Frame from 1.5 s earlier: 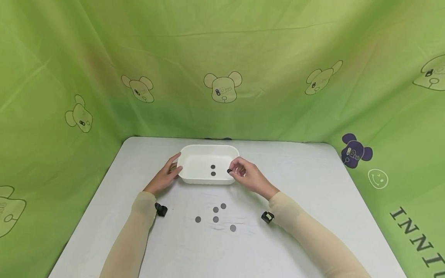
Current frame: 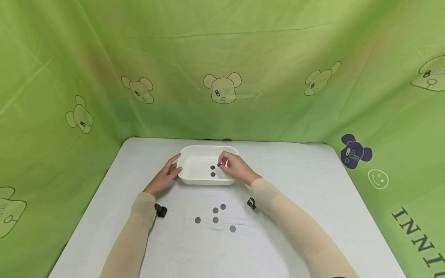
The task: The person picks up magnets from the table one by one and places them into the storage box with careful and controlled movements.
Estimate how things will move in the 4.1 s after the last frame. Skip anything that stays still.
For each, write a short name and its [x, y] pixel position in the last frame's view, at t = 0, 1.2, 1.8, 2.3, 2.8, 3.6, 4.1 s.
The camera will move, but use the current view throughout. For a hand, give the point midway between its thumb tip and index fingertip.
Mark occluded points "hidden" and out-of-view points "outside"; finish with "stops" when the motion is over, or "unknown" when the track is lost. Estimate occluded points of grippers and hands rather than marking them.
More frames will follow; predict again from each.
right hand: [231, 165] [230, 168] [230, 169] [231, 169] [231, 165] [235, 170] [242, 185]

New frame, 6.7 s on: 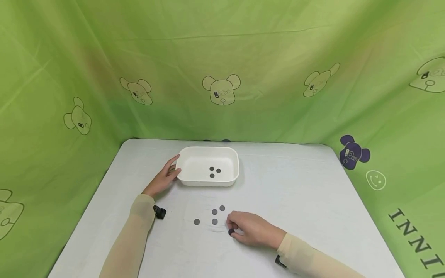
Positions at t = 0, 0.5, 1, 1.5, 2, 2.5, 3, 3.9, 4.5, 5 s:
small dark round magnet: [231, 231] [230, 233] [228, 233] [226, 221] [225, 204] [224, 190] [223, 178] [220, 165] [219, 161] [218, 159]
right hand: [242, 232] [241, 234] [240, 234] [239, 221] [238, 205] [236, 192] [235, 179] [232, 166] [231, 162] [229, 160]

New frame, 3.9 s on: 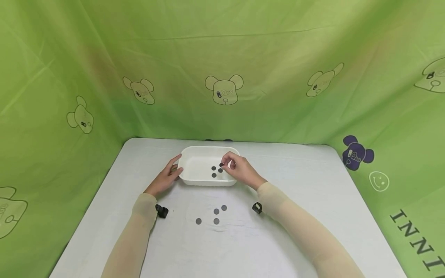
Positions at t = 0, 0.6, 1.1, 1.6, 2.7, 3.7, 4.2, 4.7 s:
right hand: [234, 166] [233, 162] [231, 160] [230, 161] [232, 162] [233, 155] [248, 153] [251, 160]

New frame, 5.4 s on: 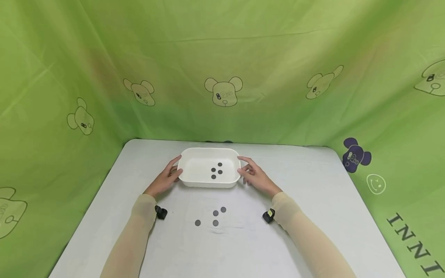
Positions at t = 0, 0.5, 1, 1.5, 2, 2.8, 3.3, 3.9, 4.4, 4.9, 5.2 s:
left hand: [193, 162] [193, 162] [192, 162] [195, 168] [222, 190] [237, 205] [238, 209] stops

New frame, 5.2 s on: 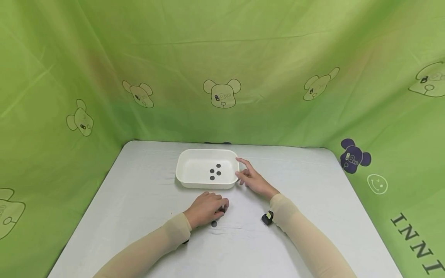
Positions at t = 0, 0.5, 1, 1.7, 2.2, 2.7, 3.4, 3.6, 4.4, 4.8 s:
small dark round magnet: [222, 209] [221, 208] [220, 203] [208, 175] [206, 167] [205, 164] [205, 166] [204, 166] [203, 171] [202, 170]
left hand: [236, 212] [236, 212] [233, 204] [221, 177] [219, 167] [218, 164] [218, 165] [217, 166] [216, 170] [215, 170]

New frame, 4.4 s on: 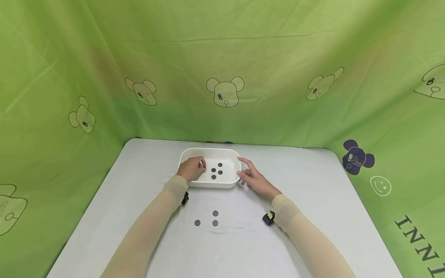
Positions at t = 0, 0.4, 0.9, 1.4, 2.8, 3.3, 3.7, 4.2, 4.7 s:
left hand: [217, 168] [217, 168] [218, 164] [222, 170] [228, 204] [229, 210] [227, 213] stops

